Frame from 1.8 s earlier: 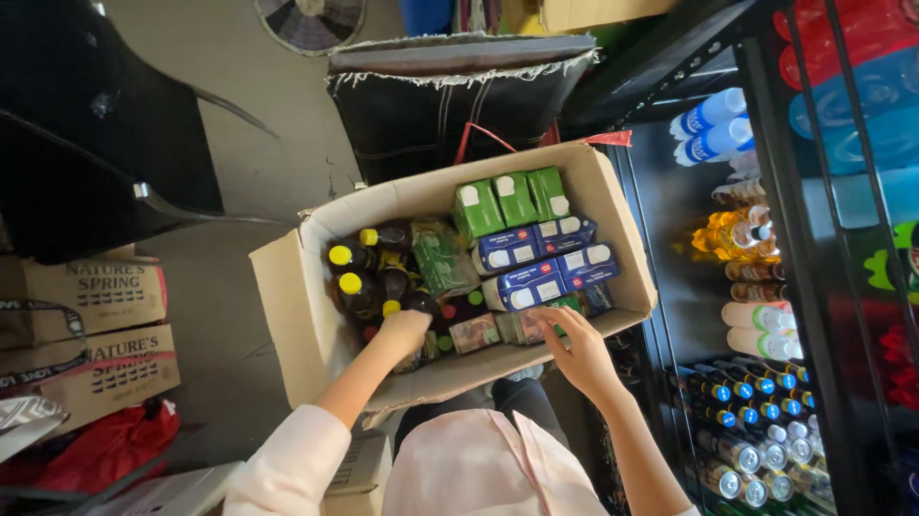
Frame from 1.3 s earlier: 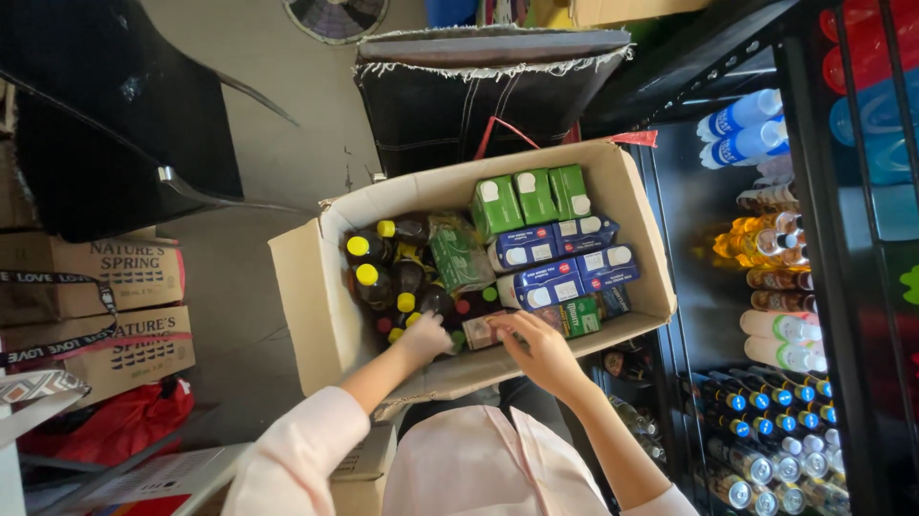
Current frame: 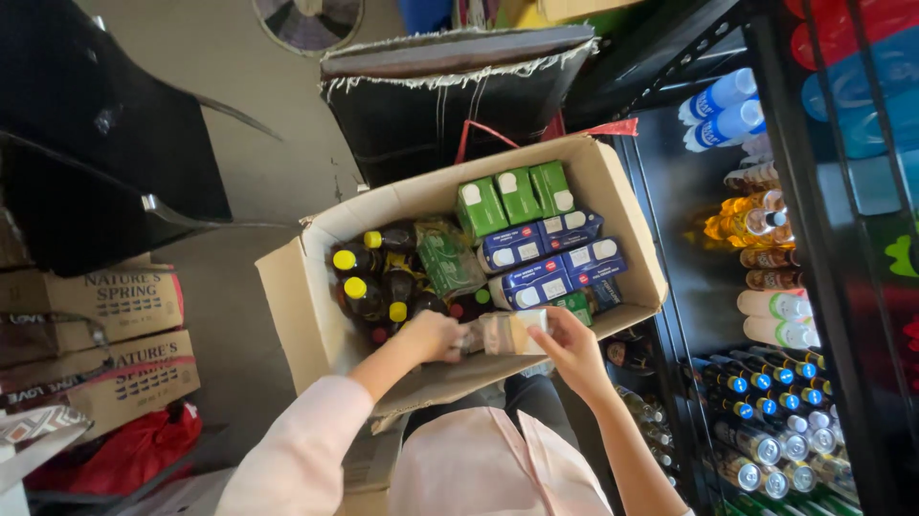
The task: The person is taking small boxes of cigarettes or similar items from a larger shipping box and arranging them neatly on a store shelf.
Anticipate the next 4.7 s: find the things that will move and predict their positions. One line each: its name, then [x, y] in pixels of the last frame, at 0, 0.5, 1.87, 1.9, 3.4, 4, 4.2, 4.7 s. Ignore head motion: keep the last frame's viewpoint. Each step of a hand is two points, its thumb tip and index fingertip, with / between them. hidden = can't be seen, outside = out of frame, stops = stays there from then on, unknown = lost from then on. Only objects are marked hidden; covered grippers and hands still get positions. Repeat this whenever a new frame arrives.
white and gold cigarette pack: [515, 333] [636, 324] hidden hidden hidden hidden hidden hidden
white and gold cigarette pack: [467, 340] [558, 319] hidden hidden hidden hidden hidden hidden
left hand: [454, 358]/[450, 341] [518, 335]/[541, 310] unknown
right hand: [531, 332]/[533, 316] [681, 322]/[650, 304] unknown

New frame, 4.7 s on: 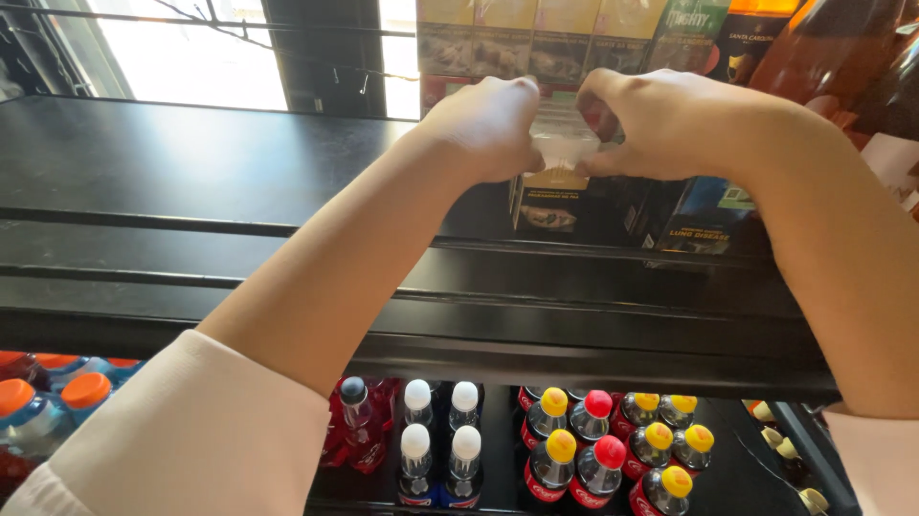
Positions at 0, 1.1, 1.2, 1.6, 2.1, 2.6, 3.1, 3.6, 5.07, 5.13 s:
left hand: [538, 167]/[523, 115] outside outside outside outside outside outside outside outside outside
right hand: [583, 169]/[598, 112] outside outside outside outside outside outside outside outside outside

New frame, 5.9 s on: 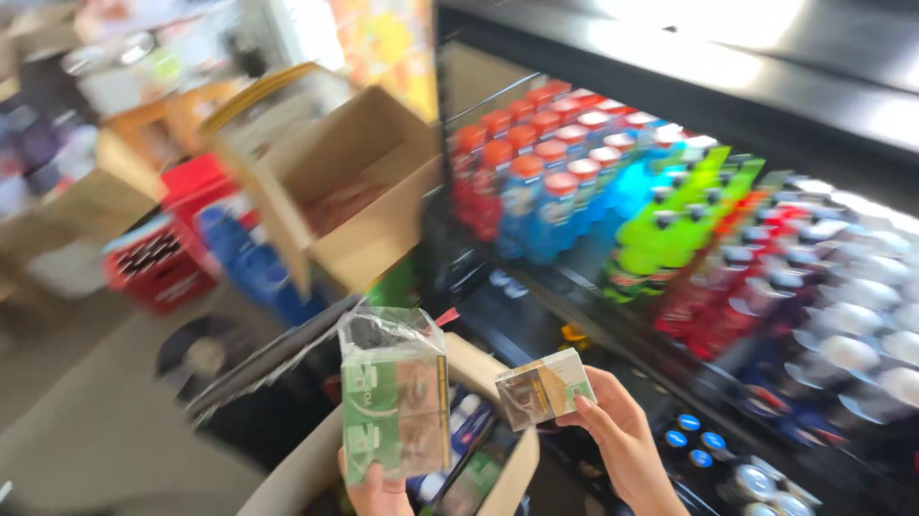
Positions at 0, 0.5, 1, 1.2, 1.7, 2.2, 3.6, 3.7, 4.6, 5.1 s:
white and gold cigarette pack: [546, 388] outside outside outside outside outside outside stops
plastic-wrapped bundle of green cigarette packs: [395, 409] [664, 232] outside outside outside outside outside outside hidden hidden
left hand: [376, 468]/[360, 435] [647, 320]/[595, 242] outside outside outside outside outside outside outside outside
right hand: [582, 399]/[568, 372] outside outside outside outside outside outside outside unknown

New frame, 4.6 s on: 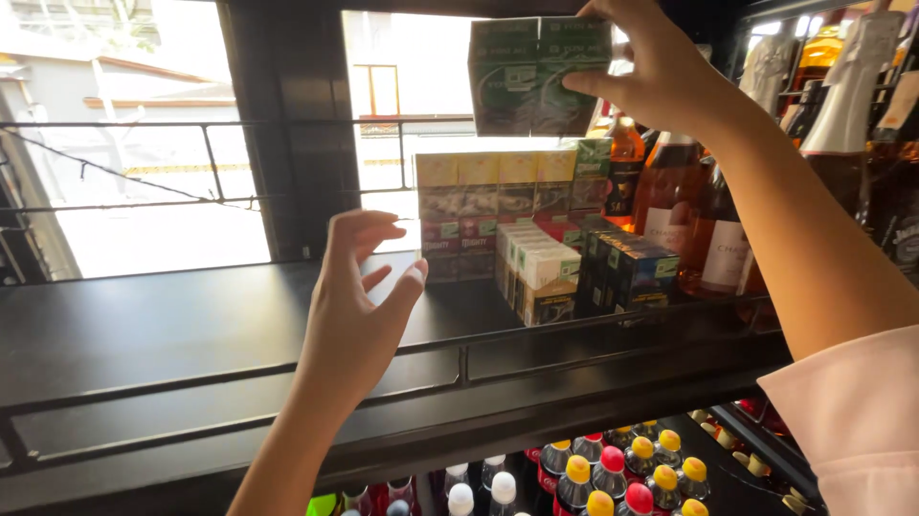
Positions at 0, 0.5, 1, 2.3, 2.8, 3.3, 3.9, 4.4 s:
plastic-wrapped bundle of green cigarette packs: [540, 77] [580, 58] [455, 81] [472, 109] stops
left hand: [415, 265]/[381, 217] [470, 301]/[445, 278] [475, 303]/[445, 282] [457, 285]/[439, 274] [442, 378]/[444, 368] outside unknown
right hand: [568, 89]/[577, 26] [607, 63]/[623, 2] [477, 60]/[474, 32] [544, 165]/[538, 104] unknown

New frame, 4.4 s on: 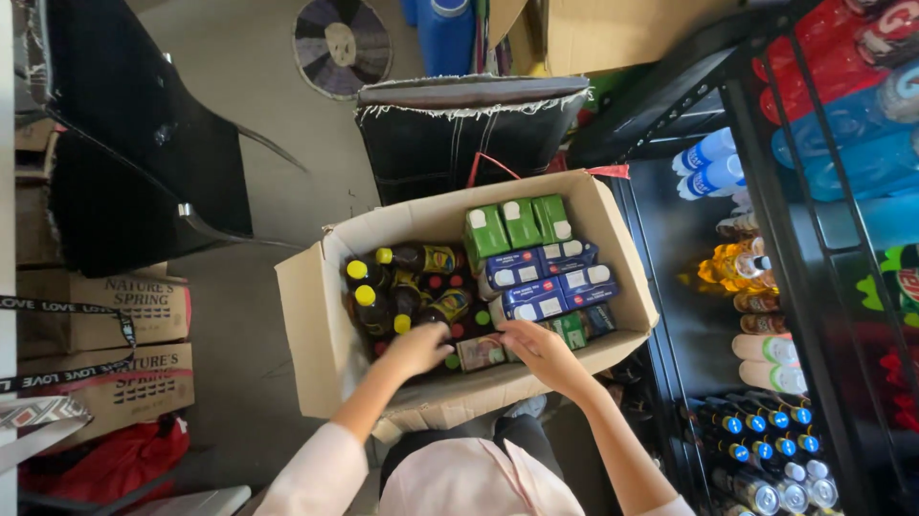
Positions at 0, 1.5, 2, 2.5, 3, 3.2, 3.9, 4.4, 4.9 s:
maroon cigarette pack: [481, 351] [571, 353] [623, 370] [812, 440] hidden hidden hidden hidden hidden
maroon cigarette pack: hidden [495, 357] [475, 345] [791, 436] hidden hidden hidden hidden hidden
left hand: [452, 350]/[444, 337] [485, 363]/[482, 343] [475, 353]/[478, 331] [810, 453]/[870, 394] unknown
right hand: [508, 343]/[501, 329] [596, 357]/[598, 344] [669, 378]/[667, 365] outside unknown

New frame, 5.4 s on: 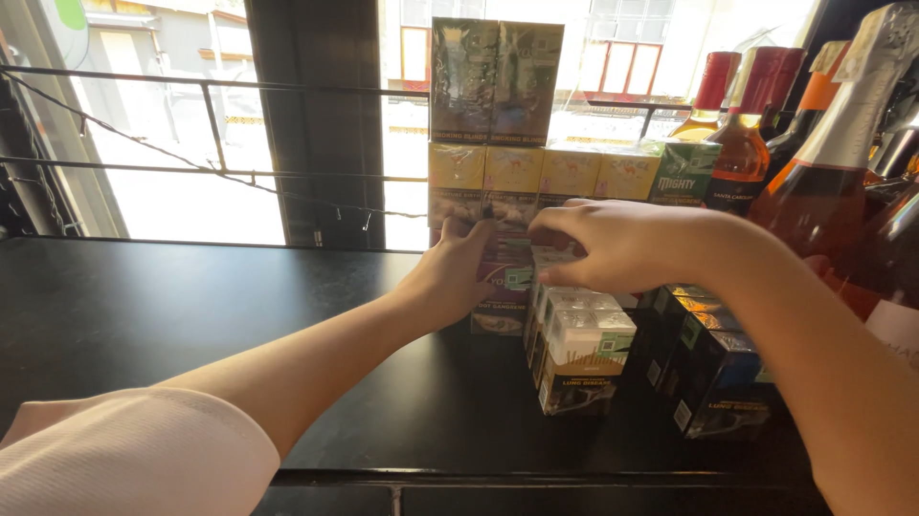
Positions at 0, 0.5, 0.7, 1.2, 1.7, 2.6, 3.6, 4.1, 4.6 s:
left hand: [493, 292]/[494, 232] [522, 360]/[505, 322] [569, 392]/[523, 306] [578, 384]/[552, 308] [518, 389]/[464, 355] [492, 312]/[486, 292] outside outside outside
right hand: [544, 282]/[545, 239] [608, 381]/[612, 322] [609, 362]/[631, 323] [593, 352]/[622, 307] [607, 360]/[592, 273] [584, 351]/[561, 240] outside outside outside

